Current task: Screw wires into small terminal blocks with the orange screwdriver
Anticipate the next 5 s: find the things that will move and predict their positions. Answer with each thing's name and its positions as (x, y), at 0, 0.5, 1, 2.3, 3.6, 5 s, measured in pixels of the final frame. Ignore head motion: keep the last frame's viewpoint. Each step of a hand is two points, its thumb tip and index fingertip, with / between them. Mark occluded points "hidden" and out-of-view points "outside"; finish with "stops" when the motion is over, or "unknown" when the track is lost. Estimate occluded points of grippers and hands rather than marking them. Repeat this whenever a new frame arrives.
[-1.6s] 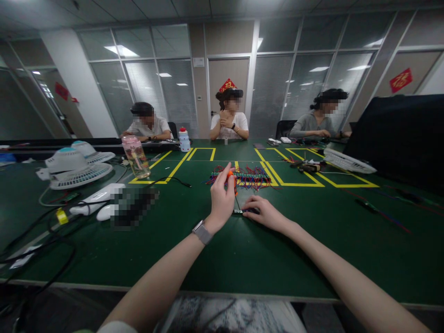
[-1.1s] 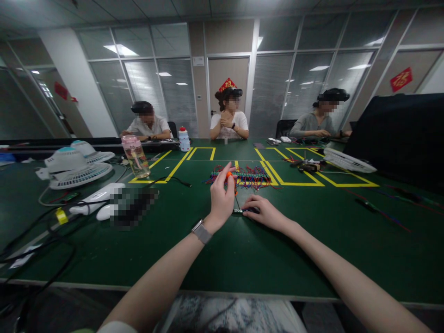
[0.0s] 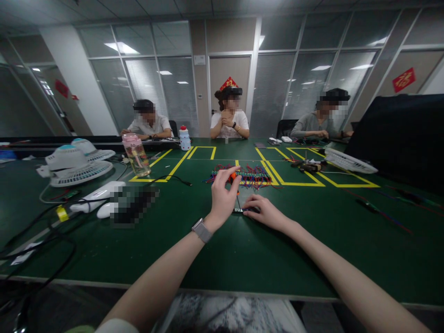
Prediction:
left hand: (240, 177)/(240, 168) (238, 176)/(239, 166) (239, 177)/(240, 168) (231, 175)/(236, 162) (240, 177)/(240, 170) (239, 177)/(238, 170)

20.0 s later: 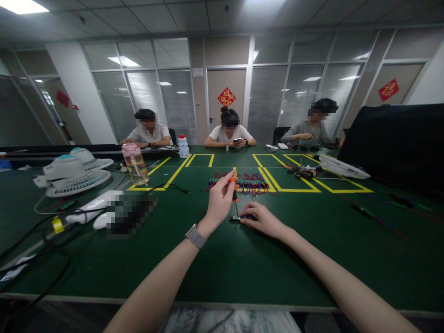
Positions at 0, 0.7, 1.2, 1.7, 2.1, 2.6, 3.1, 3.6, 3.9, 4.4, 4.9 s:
orange screwdriver: (234, 193) (221, 189) (223, 197) (222, 209) stops
left hand: (234, 183)/(236, 170) (210, 176)/(207, 172) (241, 198)/(240, 199) (239, 218)/(237, 215) (238, 219)/(237, 216) (238, 218)/(237, 216) (239, 217)/(237, 215) (239, 213)/(238, 213) (240, 210)/(237, 212) (238, 212)/(237, 214) (236, 216)/(234, 216)
right hand: (242, 221)/(238, 218) (240, 220)/(238, 213) (241, 223)/(238, 216) (241, 223)/(239, 218) (241, 222)/(240, 220) (242, 221)/(241, 220) (241, 221)/(240, 220) (242, 214)/(242, 214) stops

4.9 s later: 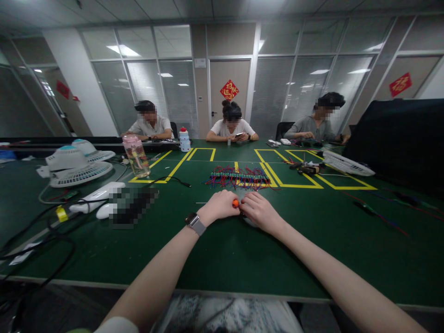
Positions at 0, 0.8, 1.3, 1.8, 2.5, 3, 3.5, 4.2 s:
small terminal block module with wires: (241, 211) (240, 210) (239, 210) (241, 212) (287, 207) (334, 207) (343, 204) (353, 201)
left hand: (236, 210)/(234, 210) (236, 207)/(235, 206) (236, 203)/(236, 203) (239, 201)/(237, 202) (237, 202)/(238, 204) (238, 204)/(239, 205) (240, 205)/(240, 206) (240, 207)/(241, 207)
right hand: (242, 208)/(240, 212) (245, 206)/(239, 205) (243, 207)/(240, 209) (240, 216)/(238, 212) (290, 211)/(289, 208) (335, 207)/(338, 210) unknown

